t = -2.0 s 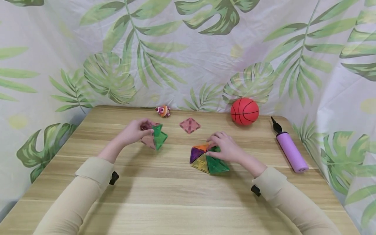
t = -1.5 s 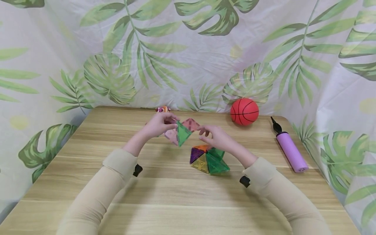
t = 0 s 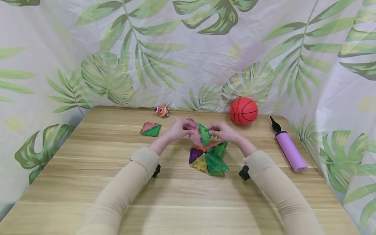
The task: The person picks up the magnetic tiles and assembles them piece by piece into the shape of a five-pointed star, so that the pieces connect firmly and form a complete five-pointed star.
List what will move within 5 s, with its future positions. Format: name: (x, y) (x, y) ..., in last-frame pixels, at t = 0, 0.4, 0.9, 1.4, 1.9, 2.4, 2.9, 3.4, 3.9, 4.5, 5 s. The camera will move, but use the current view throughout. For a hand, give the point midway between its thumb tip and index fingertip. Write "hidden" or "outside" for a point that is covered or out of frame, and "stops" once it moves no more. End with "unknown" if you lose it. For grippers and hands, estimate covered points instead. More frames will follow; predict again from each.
pink and green magnetic tile pair: (150, 129) (150, 129) (150, 129) (150, 129) (150, 129) (150, 129) (151, 130) (150, 133) (150, 136) stops
left hand: (188, 130) (188, 132) (188, 134) (189, 135) (173, 128) (150, 121) (144, 127) (144, 130) (144, 134) stops
right hand: (201, 132) (201, 134) (200, 137) (199, 138) (200, 139) (200, 147) (200, 151) stops

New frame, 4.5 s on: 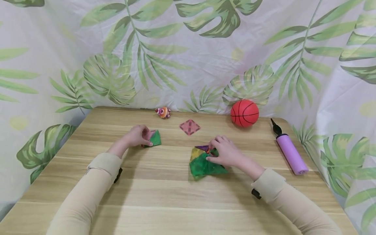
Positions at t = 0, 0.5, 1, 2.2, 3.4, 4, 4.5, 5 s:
pink and green magnetic tile pair: (152, 138) (153, 138) (154, 141) (194, 129) (206, 137) stops
left hand: (145, 137) (146, 136) (146, 136) (185, 125) (194, 133) (195, 137) (184, 124) (184, 129)
right hand: (201, 153) (201, 153) (202, 153) (197, 129) (207, 136) (205, 141) (206, 136) (201, 149)

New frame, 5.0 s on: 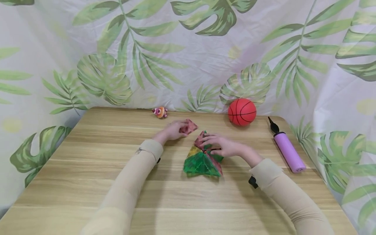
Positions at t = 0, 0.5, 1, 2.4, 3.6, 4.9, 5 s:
pink and green magnetic tile pair: (202, 138) (203, 139) hidden hidden (217, 152) stops
pink magnetic tile pair: (188, 127) (182, 129) (176, 132) (165, 136) (195, 131) (199, 141) (199, 142)
left hand: (181, 129) (175, 132) (170, 130) (157, 134) (186, 121) (189, 136) (187, 137)
right hand: (199, 148) (199, 151) (200, 153) (198, 156) (196, 127) (199, 140) (201, 139)

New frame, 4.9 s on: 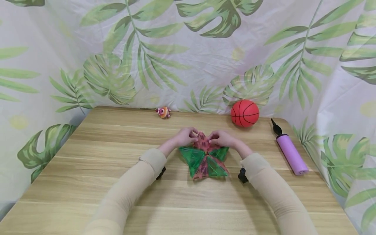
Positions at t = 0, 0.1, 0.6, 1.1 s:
left hand: (191, 136) (190, 137) (176, 145) (173, 143)
right hand: (202, 141) (204, 139) (218, 144) (216, 145)

